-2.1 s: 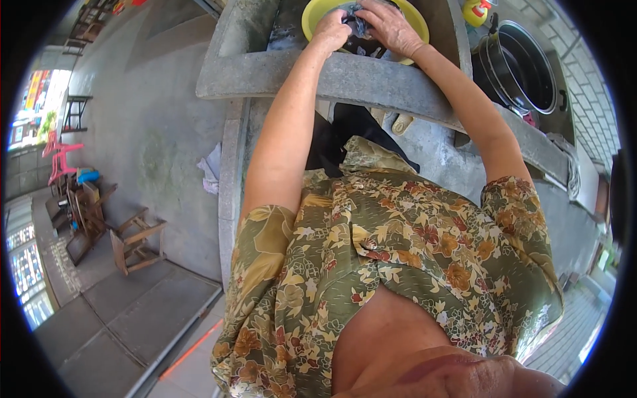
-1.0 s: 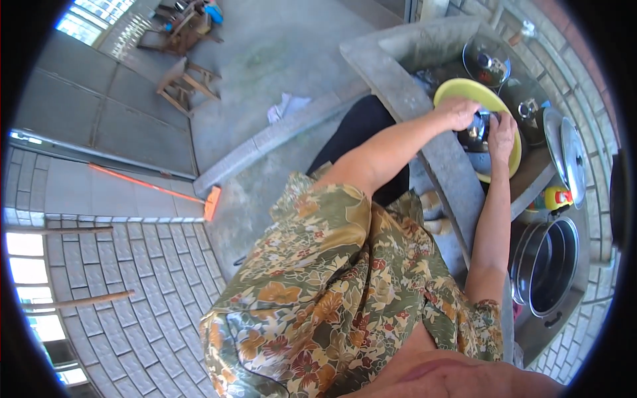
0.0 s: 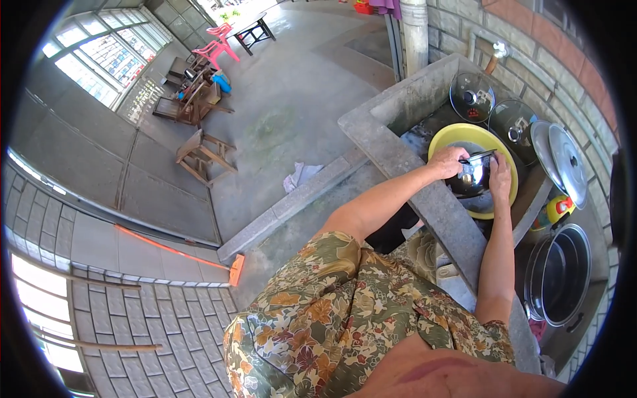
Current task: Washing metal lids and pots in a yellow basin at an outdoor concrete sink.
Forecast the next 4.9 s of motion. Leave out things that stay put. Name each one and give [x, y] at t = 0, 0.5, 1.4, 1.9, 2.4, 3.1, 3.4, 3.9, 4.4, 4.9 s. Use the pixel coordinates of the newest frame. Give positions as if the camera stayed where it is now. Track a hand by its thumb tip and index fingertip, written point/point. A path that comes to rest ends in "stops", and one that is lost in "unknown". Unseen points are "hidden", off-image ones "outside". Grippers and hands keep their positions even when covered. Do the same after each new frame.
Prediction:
small shiny steel pot with black handles: [471, 175] [485, 184] [489, 188] [483, 189] [502, 196] [495, 196] [472, 159] [469, 166] [472, 171] [479, 185]
left hand: [459, 170]/[465, 157] [474, 181]/[477, 168] [477, 182]/[482, 180] [476, 182]/[482, 178] [482, 190]/[488, 184] [490, 171]/[494, 167] [448, 137]/[465, 139] [439, 136]/[458, 138] [453, 138]/[468, 140] [468, 135]/[486, 142]
right hand: [492, 160]/[495, 152] [502, 163]/[504, 157] [498, 160]/[497, 153] [491, 164]/[494, 153] [516, 160]/[518, 162] [504, 170]/[505, 158] [472, 184]/[474, 166] [472, 154]/[475, 140] [470, 170]/[467, 159] [478, 167]/[475, 159]

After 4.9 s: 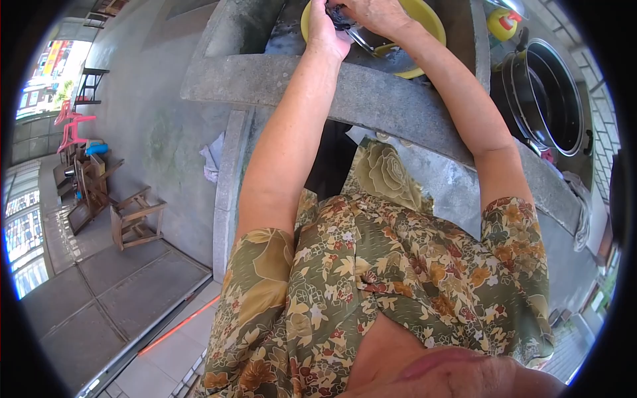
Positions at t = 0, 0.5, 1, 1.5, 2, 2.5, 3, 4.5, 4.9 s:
small shiny steel pot with black handles: [368, 32] [367, 32] [378, 31] [346, 21] [344, 15] [371, 15] [374, 24] [352, 19] [363, 27]
grey scouring pad: [340, 17] [334, 13] [345, 4] outside outside outside outside hidden [336, 9]
left hand: outside outside outside outside [290, 9]/[303, 3] [319, 1]/[319, 1] [338, 6]/[335, 2] [300, 7]/[317, 3] outside
right hand: [353, 14]/[343, 9] [352, 25]/[343, 20] [359, 12]/[349, 6] outside outside outside outside [394, 6]/[393, 4] outside

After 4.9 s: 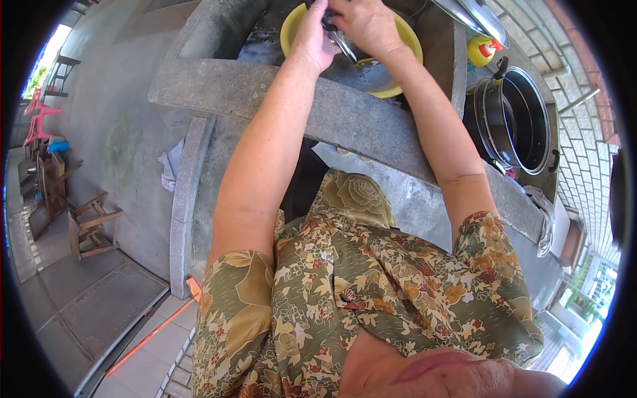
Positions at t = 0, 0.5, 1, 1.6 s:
small shiny steel pot with black handles: [352, 42] [363, 45] [371, 49] [359, 37]
grey scouring pad: [328, 20] [341, 21] [349, 25] [355, 22]
right hand: [368, 11]/[367, 3] [354, 17]/[348, 15] [354, 11]/[349, 5] [352, 29]/[340, 16]

